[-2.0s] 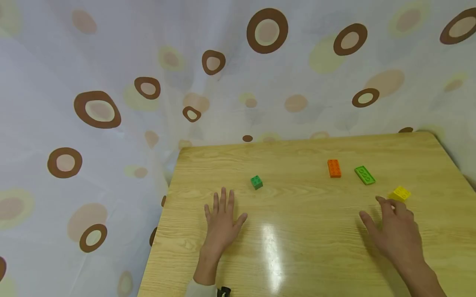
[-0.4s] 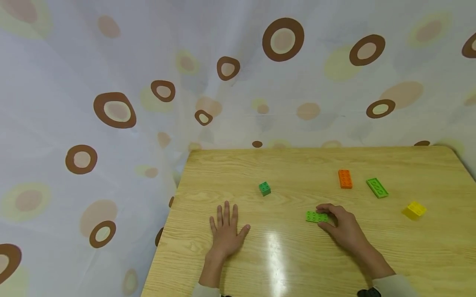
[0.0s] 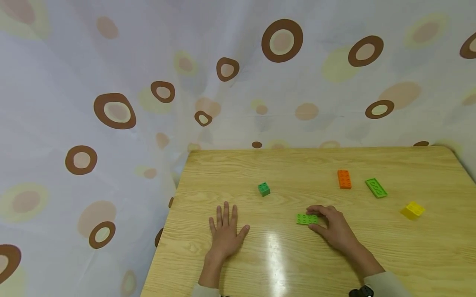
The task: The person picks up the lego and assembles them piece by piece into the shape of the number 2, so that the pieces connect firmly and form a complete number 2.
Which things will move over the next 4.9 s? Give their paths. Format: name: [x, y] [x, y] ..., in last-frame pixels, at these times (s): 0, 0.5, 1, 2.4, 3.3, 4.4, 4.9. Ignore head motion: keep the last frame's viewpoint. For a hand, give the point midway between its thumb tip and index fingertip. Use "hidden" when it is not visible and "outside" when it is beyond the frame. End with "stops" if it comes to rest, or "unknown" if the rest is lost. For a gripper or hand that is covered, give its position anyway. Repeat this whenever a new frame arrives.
dark green square lego brick: [264, 189] [264, 189] [264, 189] [298, 207] [301, 215] stops
left hand: [247, 213] [251, 203] [271, 189] [302, 207] [307, 212] [308, 214] [286, 213]
right hand: [310, 215] [319, 213] [317, 218] stops

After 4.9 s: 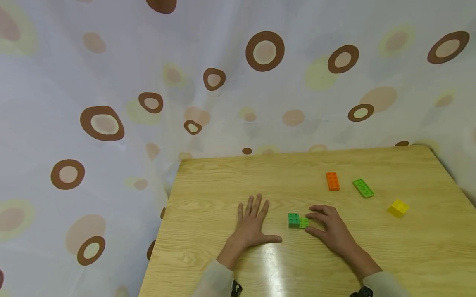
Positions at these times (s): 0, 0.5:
right hand: [308, 221] [341, 200]

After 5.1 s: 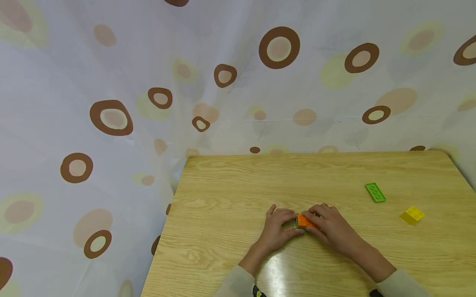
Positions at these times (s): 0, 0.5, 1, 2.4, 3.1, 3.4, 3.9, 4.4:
yellow square lego brick: [413, 214] [413, 214] [413, 214] [413, 214] [413, 214] [413, 214] [412, 214] [365, 206]
left hand: [305, 221] [305, 221] [305, 221] [305, 221] [290, 222] [290, 221] [290, 222] [298, 214]
right hand: [306, 218] [306, 218] [305, 219] [305, 219] [355, 225] [377, 215] [407, 211] [363, 205]

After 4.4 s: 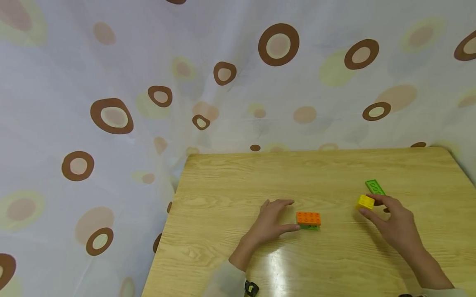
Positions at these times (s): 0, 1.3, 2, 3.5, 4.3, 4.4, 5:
yellow square lego brick: [365, 203] [316, 213] stops
light green flat lego plate: [375, 188] [375, 188] [375, 188] [376, 189] [361, 203] [363, 203] [370, 204]
left hand: [299, 211] [308, 214] [309, 214] unknown
right hand: [363, 202] [316, 213] [317, 214] [377, 190] [363, 204] [368, 200] [368, 200]

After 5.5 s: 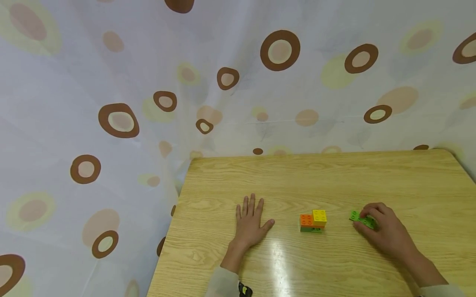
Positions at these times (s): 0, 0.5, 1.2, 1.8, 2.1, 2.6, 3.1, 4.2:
light green flat lego plate: [363, 219] [362, 219] [360, 208] [326, 203] [318, 214] [315, 213] stops
right hand: [357, 218] [356, 209] [352, 205] [324, 203] [318, 214] [314, 215] stops

